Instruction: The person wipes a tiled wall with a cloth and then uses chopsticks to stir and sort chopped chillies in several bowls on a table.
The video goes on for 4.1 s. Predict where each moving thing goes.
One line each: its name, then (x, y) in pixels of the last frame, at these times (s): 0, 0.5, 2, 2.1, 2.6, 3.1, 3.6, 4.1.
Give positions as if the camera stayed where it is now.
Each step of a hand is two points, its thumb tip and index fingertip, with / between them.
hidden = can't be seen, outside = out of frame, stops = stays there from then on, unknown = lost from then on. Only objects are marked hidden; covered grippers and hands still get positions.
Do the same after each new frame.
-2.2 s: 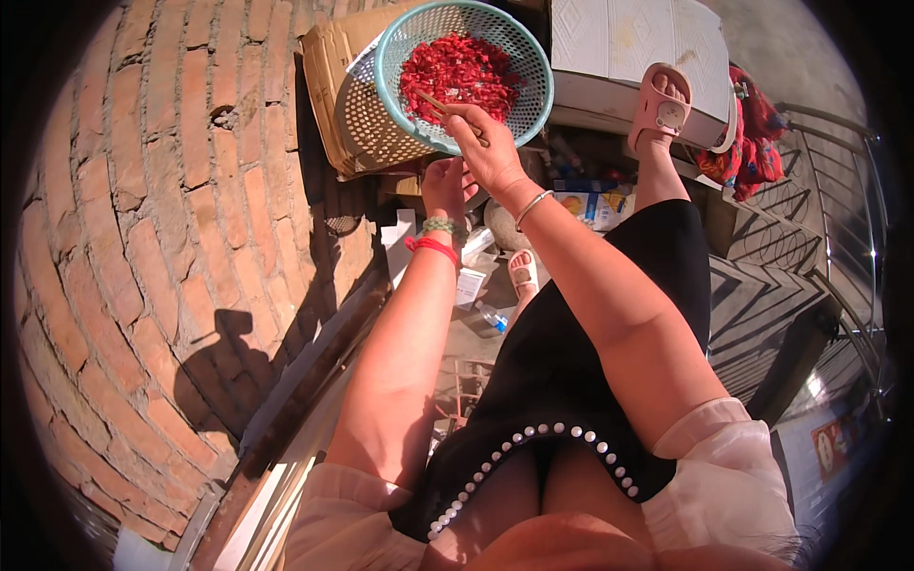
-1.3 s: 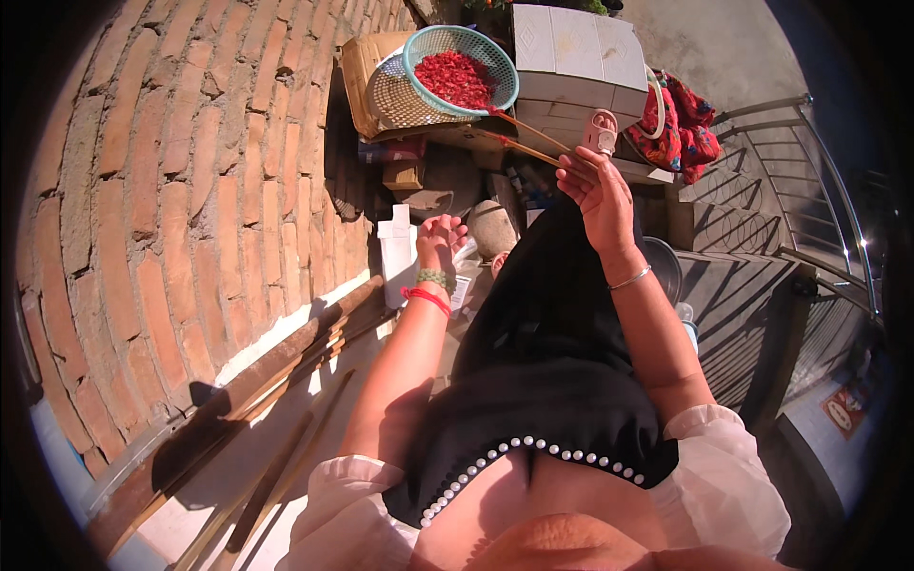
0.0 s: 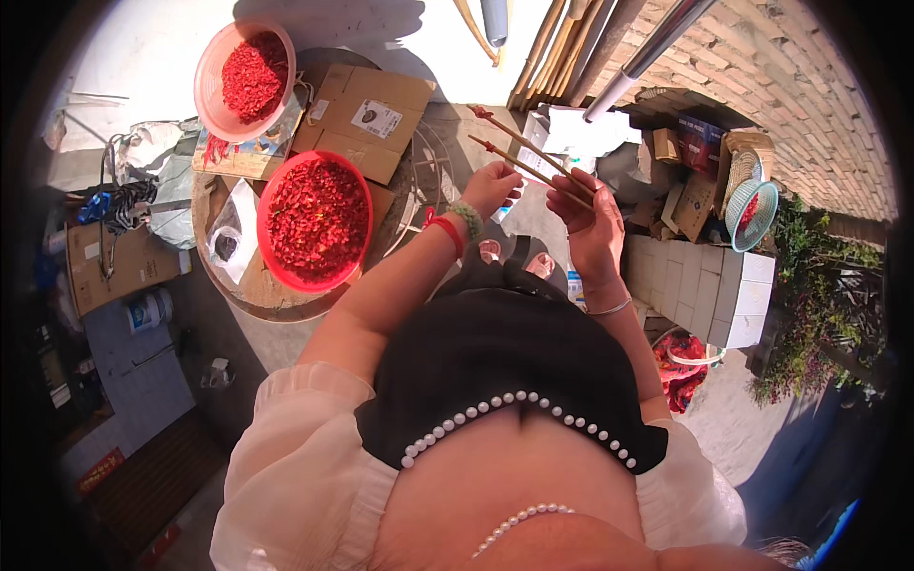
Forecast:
pair of wooden chopsticks: (531, 158) (377, 201) (306, 230) (317, 217) (283, 240) (324, 236) (288, 247) (353, 239)
left hand: (520, 175)/(518, 180) (400, 241)/(405, 243) (276, 311)/(278, 311) (274, 310)/(277, 310) (263, 293)/(266, 293) (236, 291)/(238, 292) (242, 295)/(246, 295) (232, 280)/(235, 280)
right hand: (605, 190)/(574, 172) (423, 175)/(404, 180) (310, 231)/(309, 227) (320, 218)/(320, 213) (282, 249)/(286, 238) (320, 238)/(326, 228) (281, 248)/(286, 239) (349, 244)/(357, 235)

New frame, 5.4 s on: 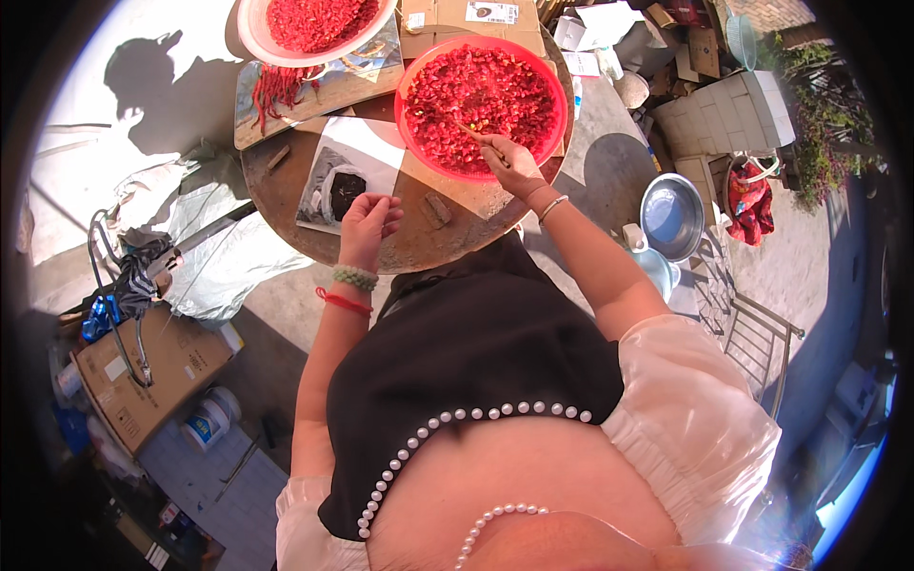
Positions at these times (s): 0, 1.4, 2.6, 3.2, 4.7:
pair of wooden chopsticks: (481, 141) (521, 113) (441, 124) (476, 87) (560, 124)
right hand: (485, 146)/(482, 137) (517, 121)/(518, 116) (446, 126)/(442, 123) (473, 93)/(473, 88) (562, 136)/(559, 129)

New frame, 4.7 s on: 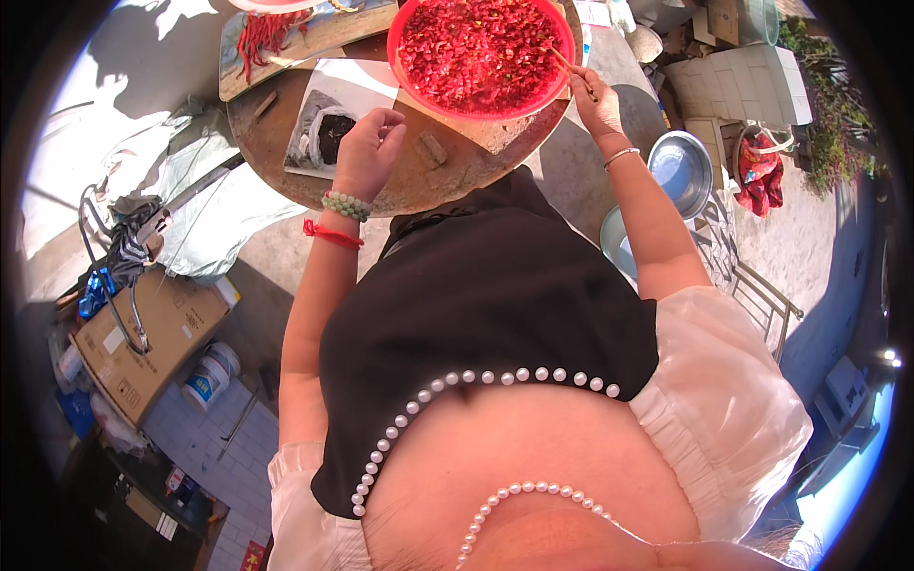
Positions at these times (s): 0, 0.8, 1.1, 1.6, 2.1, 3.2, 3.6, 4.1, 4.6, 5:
pair of wooden chopsticks: (567, 66) (551, 60) (526, 42) (476, 73) (479, 36) (462, 74) (529, 22) (511, 79) (492, 45) (454, 38)
right hand: (569, 78)/(566, 71) (556, 70)/(553, 61) (523, 49)/(526, 43) (481, 79)/(479, 73) (478, 45)/(479, 39) (464, 81)/(462, 75) (515, 23)/(517, 18) (514, 91)/(512, 80) (494, 56)/(496, 51) (453, 34)/(449, 36)

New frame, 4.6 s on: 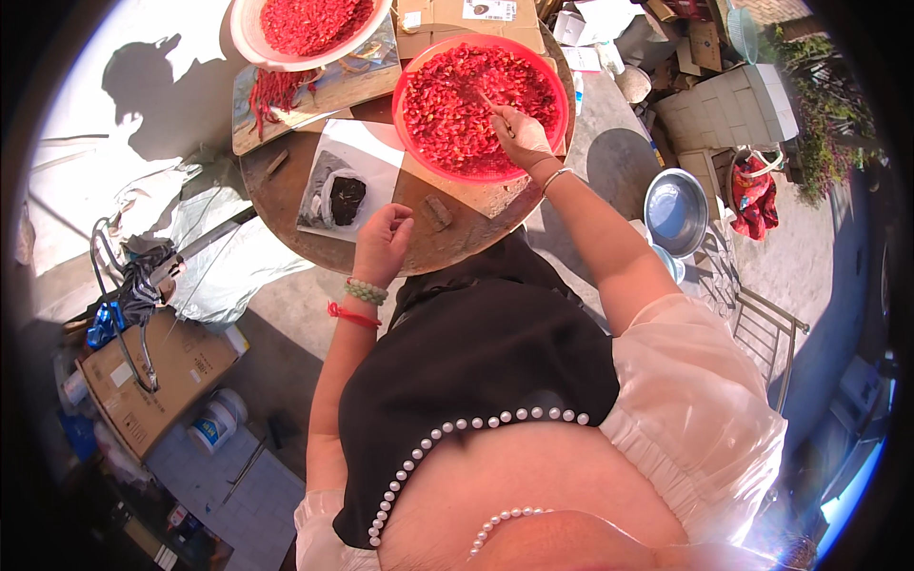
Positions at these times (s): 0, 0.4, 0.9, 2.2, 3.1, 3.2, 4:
pair of wooden chopsticks: (491, 107) (455, 100) (550, 76) (492, 160) (478, 169) (471, 167) (488, 163)
right hand: (493, 119)/(495, 112) (454, 96)/(450, 98) (541, 74)/(541, 72) (499, 176)/(496, 166) (481, 183)/(479, 170) (478, 185)/(475, 172) (483, 195)/(481, 181)

